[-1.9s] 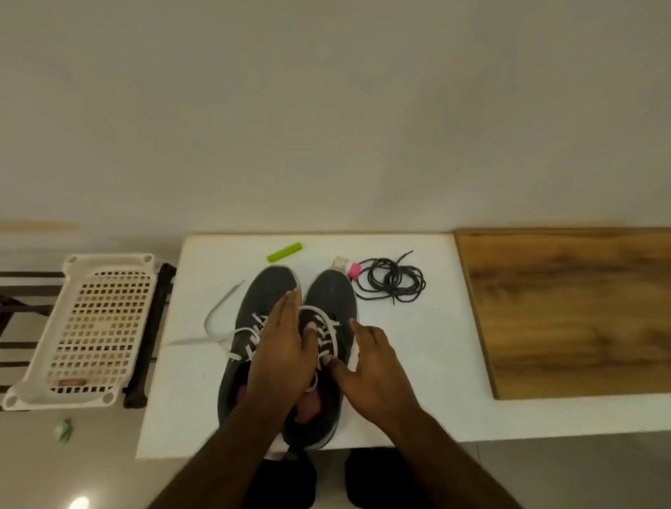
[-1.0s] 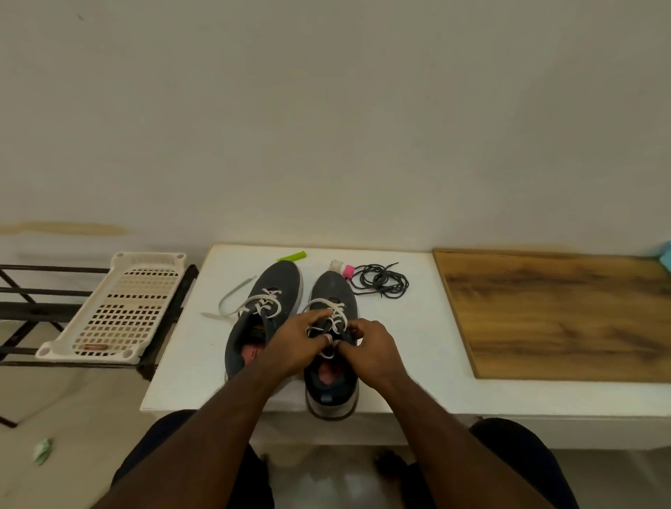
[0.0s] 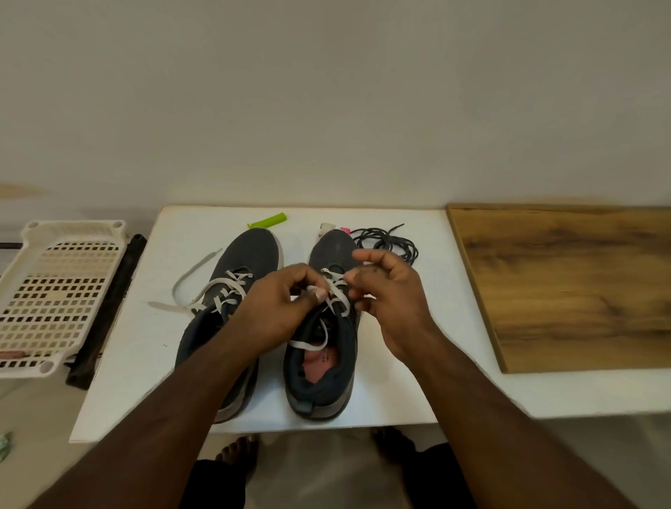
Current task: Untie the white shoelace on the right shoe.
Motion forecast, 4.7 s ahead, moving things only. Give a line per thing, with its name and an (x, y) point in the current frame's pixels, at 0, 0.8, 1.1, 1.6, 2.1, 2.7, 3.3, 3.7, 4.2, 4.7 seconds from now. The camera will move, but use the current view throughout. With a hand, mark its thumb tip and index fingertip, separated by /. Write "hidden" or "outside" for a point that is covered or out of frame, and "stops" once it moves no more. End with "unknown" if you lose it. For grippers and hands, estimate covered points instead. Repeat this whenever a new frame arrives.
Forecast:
dark grey sneaker: (326, 325) (334, 331) (339, 329) (341, 329) (339, 330) (336, 329) stops
left hand: (319, 284)/(324, 287) (327, 283)/(324, 298) (306, 259)/(314, 277) (302, 256)/(309, 270) (328, 286)/(322, 284) (322, 325)/(309, 321) (328, 320)/(311, 322) (329, 318)/(310, 321) (326, 316)/(308, 321) (327, 314)/(304, 324)
right hand: (354, 276)/(355, 257) (331, 336)/(334, 286) (340, 326)/(344, 289) (338, 327)/(344, 292) (339, 319)/(342, 291) (337, 319)/(333, 300) (337, 302)/(340, 300) (329, 314)/(332, 302) (354, 288)/(356, 277) (337, 309)/(339, 298)

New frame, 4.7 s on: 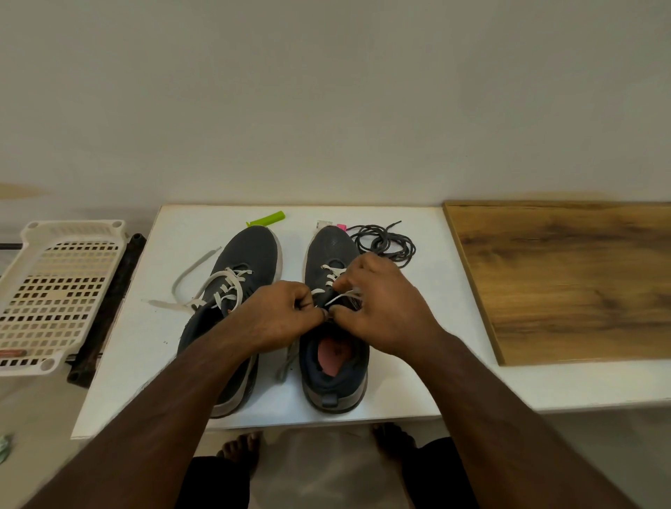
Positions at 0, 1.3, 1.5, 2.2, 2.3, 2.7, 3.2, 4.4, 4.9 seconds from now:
left hand: (325, 308)/(303, 318) (322, 283)/(336, 273) (325, 286)/(335, 284) (311, 268)/(316, 275) (323, 276)/(327, 281) (323, 274)/(328, 272) (328, 279)/(329, 276) (317, 268)/(325, 269) (332, 289)/(339, 283)
right hand: (336, 303)/(337, 292) (337, 307)/(355, 281) (344, 300)/(356, 278) (339, 306)/(353, 285) stops

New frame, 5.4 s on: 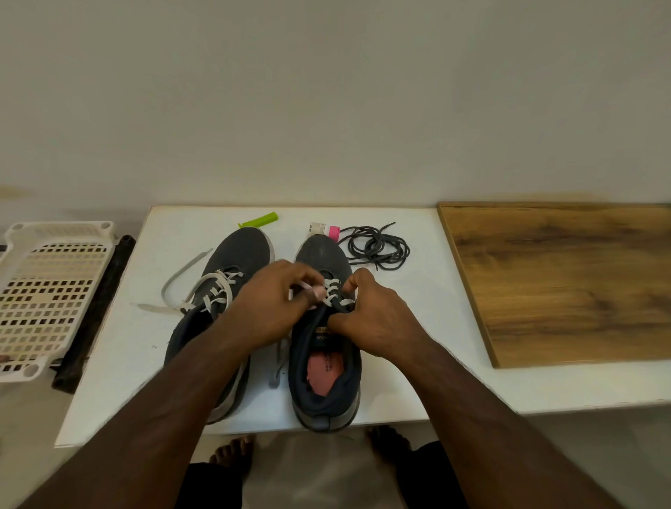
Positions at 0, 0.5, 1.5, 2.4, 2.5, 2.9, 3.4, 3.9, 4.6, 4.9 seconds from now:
left hand: (320, 289)/(322, 289) (323, 292)/(324, 289) (288, 271)/(293, 277) (340, 316)/(305, 317) (328, 322)/(303, 320) (307, 315)/(299, 324) stops
right hand: (326, 317)/(343, 291) (326, 318)/(343, 293) (326, 318)/(341, 296) (342, 294)/(336, 289) (333, 298)/(329, 291) (335, 296)/(332, 300) (333, 288)/(336, 298) (341, 280)/(340, 289) (340, 285)/(339, 296) (332, 288)/(336, 298)

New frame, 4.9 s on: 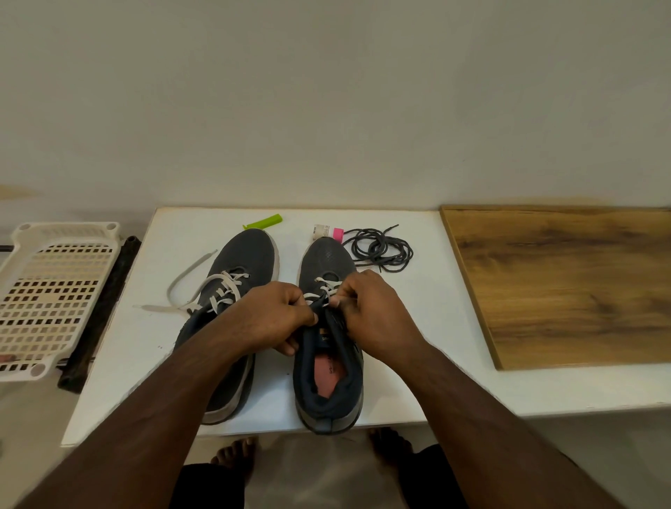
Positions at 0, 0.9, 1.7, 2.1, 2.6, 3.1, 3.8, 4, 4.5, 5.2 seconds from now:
right hand: (337, 289)/(341, 300) (346, 281)/(349, 293) (332, 294)/(338, 298) (351, 286)/(348, 294) (333, 296)/(339, 301) (336, 291)/(348, 300) (344, 288)/(348, 294) (332, 301)/(332, 298) (325, 308)/(325, 308) (373, 294)/(375, 288)

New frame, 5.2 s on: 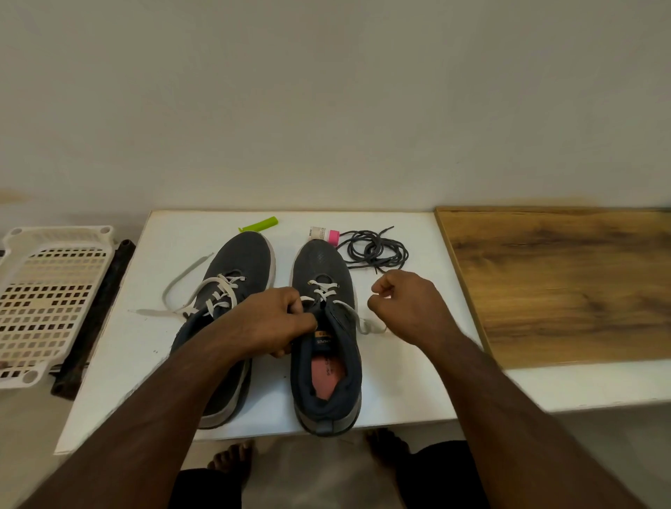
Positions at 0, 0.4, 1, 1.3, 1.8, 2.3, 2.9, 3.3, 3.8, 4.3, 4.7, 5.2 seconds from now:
white shoelace: (333, 300) (324, 295) (324, 295) (323, 287) (325, 290) (318, 295) (317, 295) (311, 294) (318, 296) (312, 300) (318, 299) (322, 297)
left hand: (314, 319)/(299, 322) (312, 328)/(301, 315) (300, 330)/(295, 316) (321, 287)/(328, 274) (320, 291)/(322, 289) (322, 298)/(323, 293) (317, 290)/(314, 298) (312, 259)/(308, 275) (305, 276)/(303, 288) (297, 280)/(300, 288) (308, 301)/(311, 300) (312, 298)/(312, 299)
right hand: (369, 295)/(371, 290) (333, 338)/(344, 315) (346, 307)/(358, 313) (337, 309)/(352, 311) (339, 304)/(353, 309) (334, 309)/(348, 314) stops

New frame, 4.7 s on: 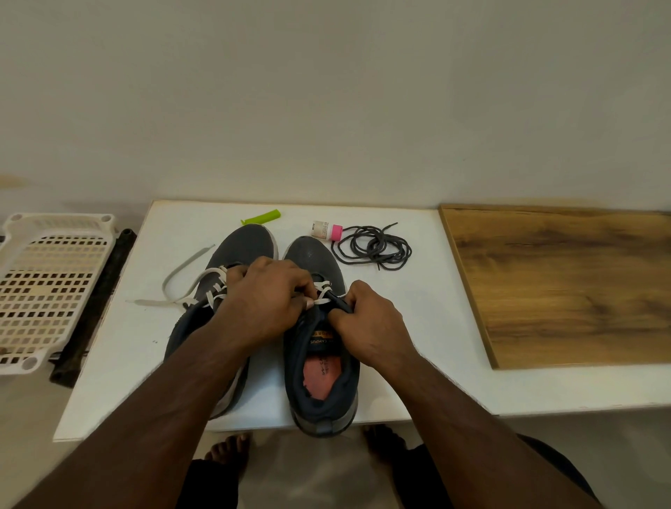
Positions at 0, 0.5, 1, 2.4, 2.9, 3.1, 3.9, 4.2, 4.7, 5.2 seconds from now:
left hand: (310, 296)/(312, 295) (314, 293)/(314, 294) (308, 292)/(310, 292) (336, 304)/(294, 318) (307, 304)/(294, 317) stops
right hand: (334, 308)/(347, 309) (334, 309)/(347, 309) (333, 308)/(346, 309) (347, 272)/(350, 284) (336, 289)/(333, 293) (330, 292)/(323, 282) (329, 290)/(330, 297) (311, 308)/(310, 296) (316, 303)/(315, 300) (322, 301)/(317, 302)

